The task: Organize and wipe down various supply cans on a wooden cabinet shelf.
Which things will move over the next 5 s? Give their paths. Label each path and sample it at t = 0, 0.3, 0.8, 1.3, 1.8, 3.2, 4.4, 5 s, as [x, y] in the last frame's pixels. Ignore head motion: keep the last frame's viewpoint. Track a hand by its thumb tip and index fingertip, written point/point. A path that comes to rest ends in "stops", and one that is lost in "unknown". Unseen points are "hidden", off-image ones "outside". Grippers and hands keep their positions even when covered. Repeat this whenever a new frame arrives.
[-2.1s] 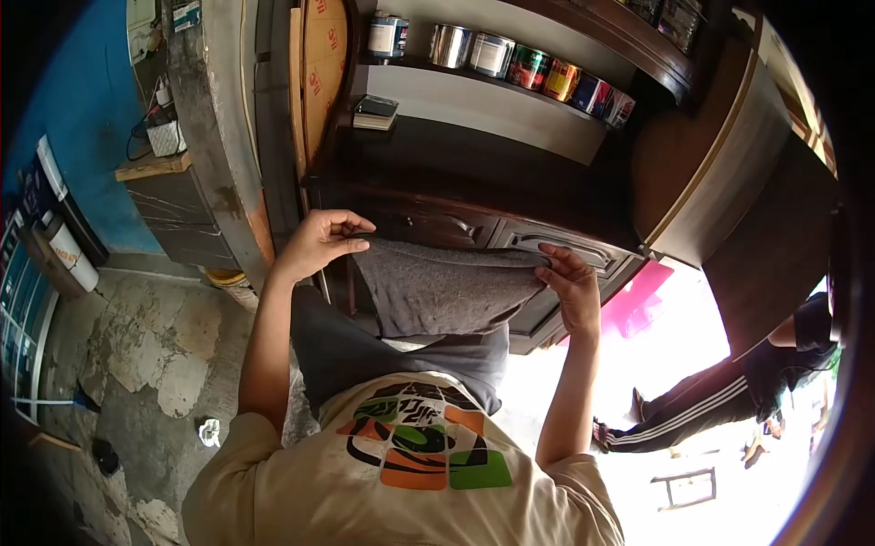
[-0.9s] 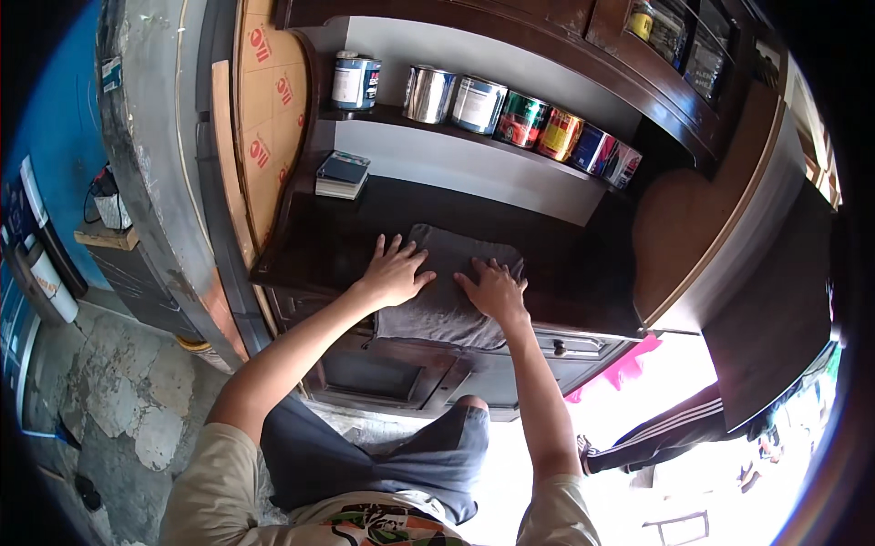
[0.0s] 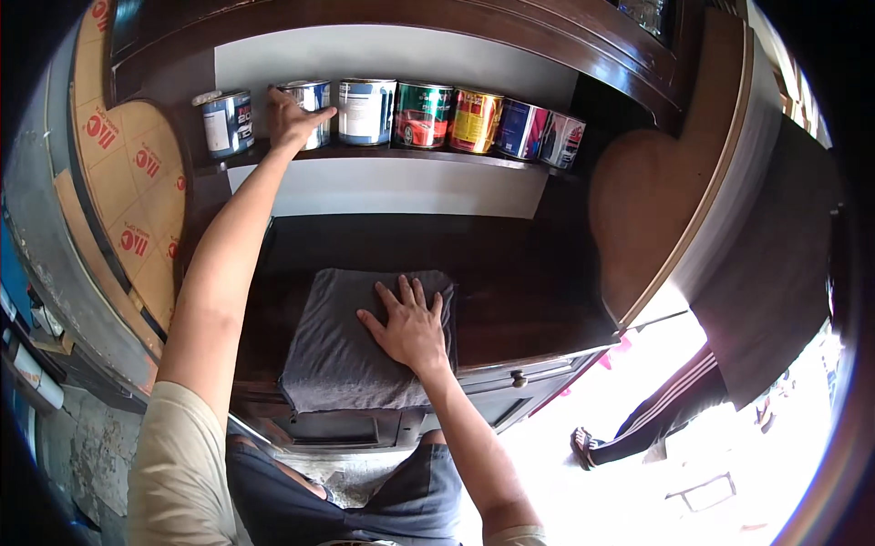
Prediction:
dark gray cloth: [366, 339] [366, 338] [366, 342] [361, 343] [255, 320] [278, 336] [264, 348] [283, 339]
silver can with partial blue label: [306, 113] [295, 125] [226, 303] [218, 319] [229, 299] [242, 297] stops
left hand: [336, 107]/[284, 96] [322, 125]/[272, 106] [261, 306]/[215, 247] [258, 301]/[209, 252] [271, 246]/[262, 257] [258, 243]/[258, 249] [256, 242]/[253, 249] [243, 244]/[235, 251]
right hand: [364, 311]/[388, 284] [364, 315]/[386, 287] [367, 312]/[388, 283] [359, 321]/[378, 289] [272, 304]/[267, 278] [245, 316]/[265, 290] [283, 296]/[300, 264] [303, 243]/[295, 267]

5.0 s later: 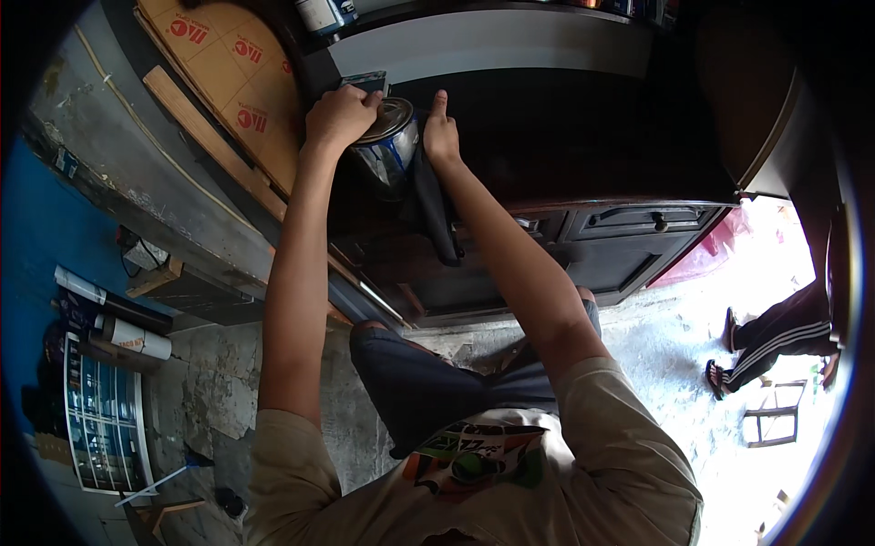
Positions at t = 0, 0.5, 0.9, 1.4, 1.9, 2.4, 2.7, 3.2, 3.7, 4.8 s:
dark gray cloth: [428, 191] [436, 144] [408, 207] [409, 191] [428, 151] [436, 178] [408, 204] [418, 209] [420, 188] [435, 185]
left hand: [378, 99]/[366, 112] [381, 96]/[374, 104] [396, 97]/[383, 95] [399, 106]/[365, 119] [406, 95]/[376, 111] [393, 86]/[364, 113] [397, 82]/[363, 105] [401, 83]/[405, 99] [406, 84]/[365, 109] [408, 86]/[387, 105]
right hand: [443, 89]/[429, 121] [386, 147]/[415, 119] [439, 106]/[416, 123] [433, 111]/[423, 104] [400, 148]/[406, 122] [387, 200]/[410, 150] [429, 157]/[437, 116] [440, 173]/[438, 161] [438, 133]/[438, 120] [421, 183]/[435, 161]

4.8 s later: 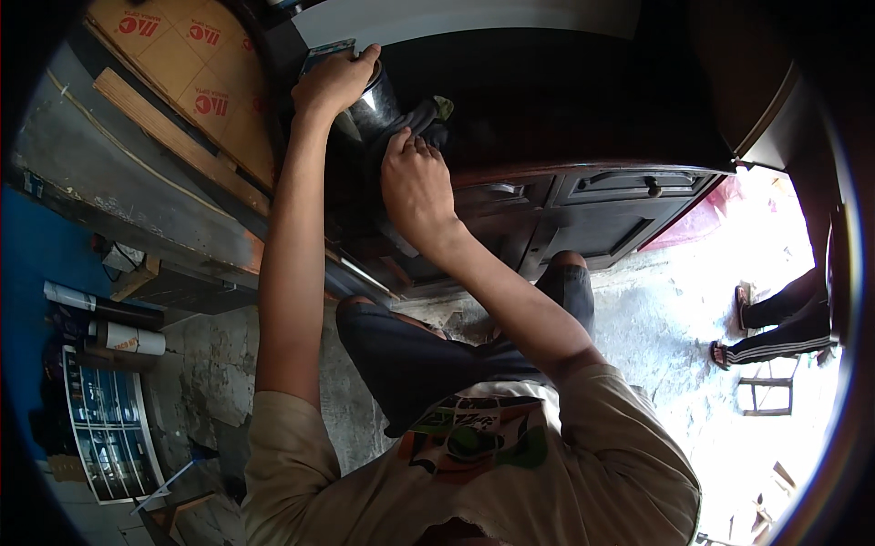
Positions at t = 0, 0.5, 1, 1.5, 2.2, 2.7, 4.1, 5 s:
dark gray cloth: [410, 153] [434, 176] [583, 113] [575, 118] [573, 119] [574, 116] [574, 117] [565, 115]
silver can with partial blue label: [369, 108] [365, 114] [365, 110] [380, 40] [377, 33] stops
blue and white paint can: hidden hidden outside outside outside outside [421, 92] [429, 101]
left hand: [376, 51]/[355, 73] [381, 53]/[357, 72] [389, 95]/[321, 69] [400, 22]/[353, 23] [406, 18]/[351, 18] outside [444, 117]/[376, 60] [437, 102]/[386, 54]
right hand: [395, 152]/[409, 128] [470, 131]/[463, 112] [615, 95]/[615, 92] [607, 99]/[612, 83] [606, 99]/[610, 82] [608, 97]/[612, 82] [609, 95]/[608, 82] [595, 83]/[588, 86]

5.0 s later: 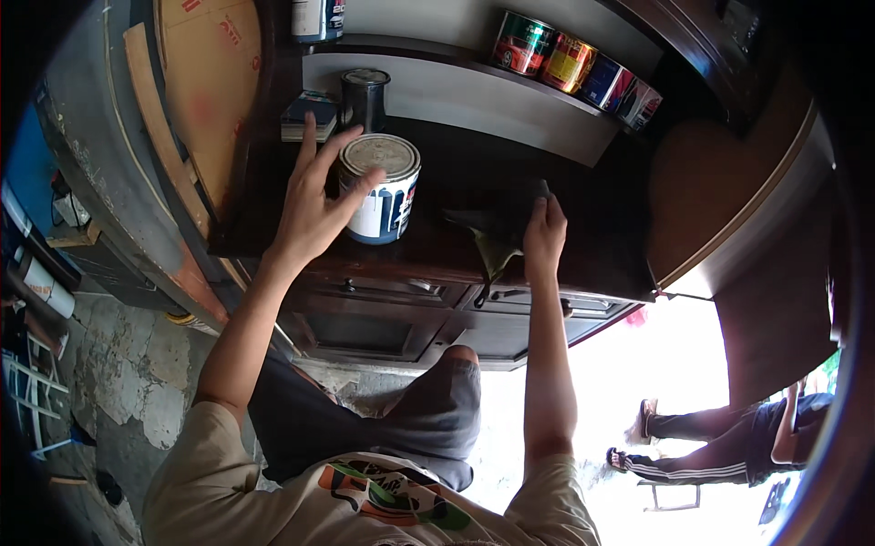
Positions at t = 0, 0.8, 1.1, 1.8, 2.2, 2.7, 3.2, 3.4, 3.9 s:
dark gray cloth: [500, 229] [424, 226] [420, 219] [401, 217] [429, 215] [390, 217] [382, 229] [379, 232] [356, 225]
blue and white paint can: [380, 188] [383, 193] [383, 192] [392, 177] [389, 188] [397, 172] [373, 170] stops
left hand: [386, 192]/[361, 133] [426, 118]/[413, 136] [430, 125]/[411, 138] [428, 121]/[395, 157] [428, 119]/[398, 154] [424, 119]/[392, 153] [400, 122]/[377, 127] [414, 123]/[408, 130] [409, 120]/[391, 134]
right hand: [538, 206]/[531, 207] [401, 230]/[414, 201] [392, 223]/[412, 184] [371, 199]/[413, 168] [453, 138]/[415, 147] [405, 188]/[425, 193] unknown

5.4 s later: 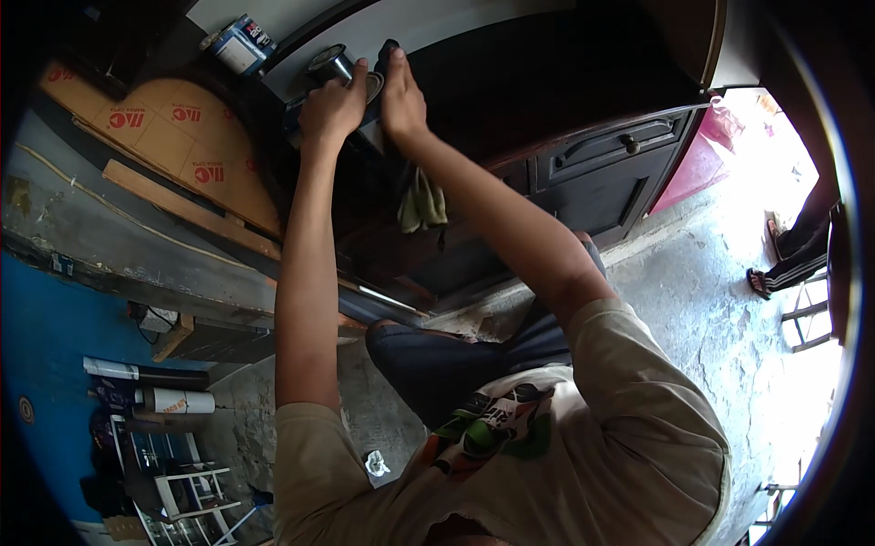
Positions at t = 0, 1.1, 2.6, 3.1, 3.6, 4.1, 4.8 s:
dark gray cloth: [414, 171] [412, 145] [529, 128] [544, 130] [547, 131] [542, 137] [535, 141]
blue and white paint can: [366, 115] [387, 114] [365, 122] [377, 96] [383, 54] stops
left hand: [363, 66]/[346, 94] [369, 61]/[365, 94] [385, 115]/[309, 104] [394, 111]/[363, 114] [403, 66]/[379, 73] [404, 61]/[399, 69] outside
right hand: [399, 57]/[396, 63] [372, 110]/[388, 100] [538, 82]/[535, 77] [555, 80]/[545, 73] [556, 79]/[546, 73] [554, 85]/[543, 78] [550, 86]/[541, 78]

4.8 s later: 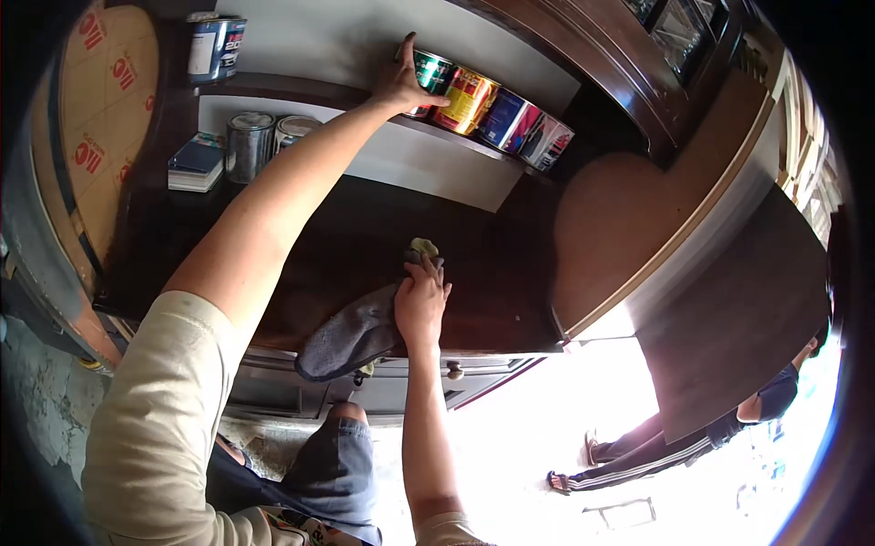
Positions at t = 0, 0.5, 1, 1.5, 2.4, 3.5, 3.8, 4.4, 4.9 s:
dark gray cloth: [366, 325] [360, 325] [378, 318] [393, 310] [220, 304] [438, 307] [358, 316] [215, 264] [212, 269]
green and red paint can: [425, 83] [391, 56] [234, 226] [218, 235] [95, 325] [159, 272] [201, 246] [216, 234] [214, 227]
left hand: [447, 98]/[412, 39] [397, 81]/[367, 18] [249, 252]/[219, 176] [236, 265]/[193, 184] [114, 353]/[47, 272] [173, 298]/[115, 211] [218, 263]/[162, 186] [242, 179]/[242, 172] [242, 181]/[234, 191]
right hand: [412, 283]/[410, 269] [406, 284]/[406, 270] [417, 277]/[417, 256] [420, 263]/[427, 251] [179, 251]/[181, 224] [460, 298]/[476, 308] [388, 295]/[401, 300] [245, 244]/[253, 216] [251, 217]/[257, 211]

